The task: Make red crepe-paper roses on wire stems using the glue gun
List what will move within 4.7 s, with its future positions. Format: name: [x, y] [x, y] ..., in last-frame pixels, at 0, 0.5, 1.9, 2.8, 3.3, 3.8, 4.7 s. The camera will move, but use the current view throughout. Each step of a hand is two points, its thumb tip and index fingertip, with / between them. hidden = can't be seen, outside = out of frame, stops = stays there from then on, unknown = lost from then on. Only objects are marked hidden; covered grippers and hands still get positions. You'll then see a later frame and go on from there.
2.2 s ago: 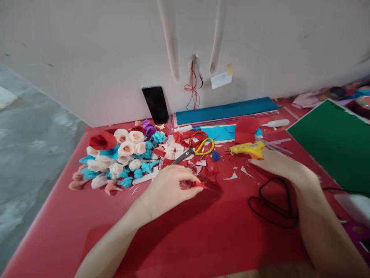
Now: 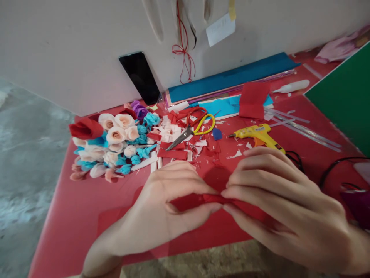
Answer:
right hand: [230, 194]/[227, 197] [231, 194]/[231, 199] [232, 209]/[254, 227] [227, 199]/[228, 198] [225, 197]/[228, 203] [223, 196]/[228, 202] [226, 198]/[228, 203]

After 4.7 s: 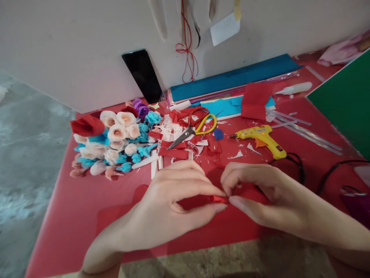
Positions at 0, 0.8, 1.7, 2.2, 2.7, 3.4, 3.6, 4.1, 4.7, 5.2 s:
red crepe-paper rose on wire stem: [217, 199] [217, 193] [199, 174] [174, 151] [191, 162] [200, 175] [204, 176] [213, 153] [214, 152] [212, 154]
left hand: [224, 202]/[226, 201] [222, 199]/[224, 196] [200, 178]/[207, 174] [171, 153]/[173, 147] [192, 168]/[199, 165] [204, 183]/[210, 178] [204, 183]/[211, 180] [187, 171]/[192, 159] [177, 190]/[179, 190] [177, 191]/[180, 190]
right hand: [229, 198]/[231, 203] [227, 190]/[229, 199] [225, 194]/[226, 199] [224, 176]/[226, 168] [223, 177]/[225, 173] [219, 161]/[216, 161] [218, 162]/[207, 146] [225, 169]/[224, 181] [228, 168]/[226, 177] [225, 168]/[224, 176]

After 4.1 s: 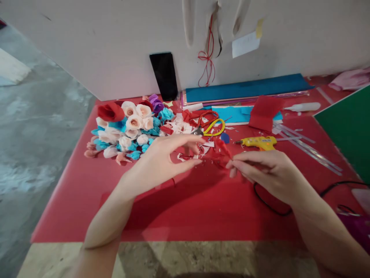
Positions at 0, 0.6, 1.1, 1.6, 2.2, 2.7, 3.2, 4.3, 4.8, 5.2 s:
left hand: [199, 161]/[204, 152] [181, 183]/[181, 183] [181, 183]/[184, 183] [181, 185]/[183, 185] [179, 187]/[184, 185] [179, 186]/[183, 185] [178, 187]/[182, 187] [178, 189]/[182, 189] [179, 186]/[183, 186] [181, 178]/[182, 179]

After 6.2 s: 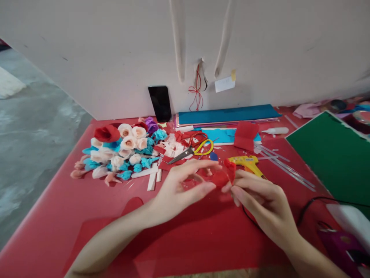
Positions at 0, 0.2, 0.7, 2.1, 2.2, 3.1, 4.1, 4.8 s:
red crepe-paper rose on wire stem: [230, 168] [227, 168] [218, 180] [215, 187] [214, 189] [214, 189] [223, 185] [224, 185]
red crepe-paper petal: [219, 179] [217, 181] [210, 177] [208, 187] [207, 189] [207, 190] [219, 187] [221, 188]
left hand: [211, 181]/[220, 166] [220, 190]/[229, 185] [208, 177]/[221, 178] [214, 196]/[225, 188] [217, 197]/[226, 188] [219, 199]/[230, 189] [215, 193]/[224, 188] [210, 189]/[221, 192]
right hand: [231, 186]/[225, 199] [228, 184]/[226, 201] [220, 195]/[218, 207] [220, 196]/[214, 199] [219, 196]/[214, 200] [219, 198]/[210, 197] [221, 203]/[216, 206] [221, 202]/[219, 210]

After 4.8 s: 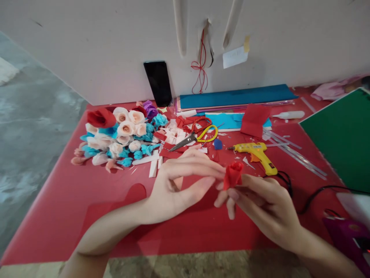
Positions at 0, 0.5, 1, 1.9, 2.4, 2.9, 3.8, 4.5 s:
red crepe-paper rose on wire stem: [233, 175] [229, 181] [229, 183] [231, 190] [229, 186] [225, 182] [219, 198] [227, 204]
left hand: [217, 180]/[230, 183] [228, 197]/[227, 186] [228, 197]/[235, 194] [229, 198]/[233, 194] [228, 198]/[231, 195] [231, 193]/[230, 193] [223, 201]/[232, 198] [226, 206]/[229, 206]
right hand: [229, 193]/[226, 202] [224, 193]/[218, 199] [223, 194]/[219, 205] [222, 196]/[215, 204] [222, 196]/[219, 207] [225, 196]/[219, 192] [238, 203]/[244, 217] [239, 208]/[256, 222]

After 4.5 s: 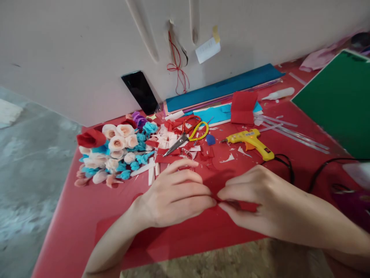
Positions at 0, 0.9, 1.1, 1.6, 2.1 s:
red crepe-paper rose on wire stem: [213, 200] [205, 196] [196, 181] [182, 181] [175, 186]
yellow hot glue gun: [250, 140] [250, 140] [250, 140] [248, 139] [284, 116]
left hand: [209, 203]/[213, 202] [202, 198]/[204, 200] [193, 188]/[195, 189] [176, 185]/[178, 186] [169, 189]/[172, 190]
right hand: [227, 202]/[243, 213] [228, 194]/[223, 196] [245, 148]/[242, 147] [250, 144]/[251, 138] [274, 138]/[281, 125]

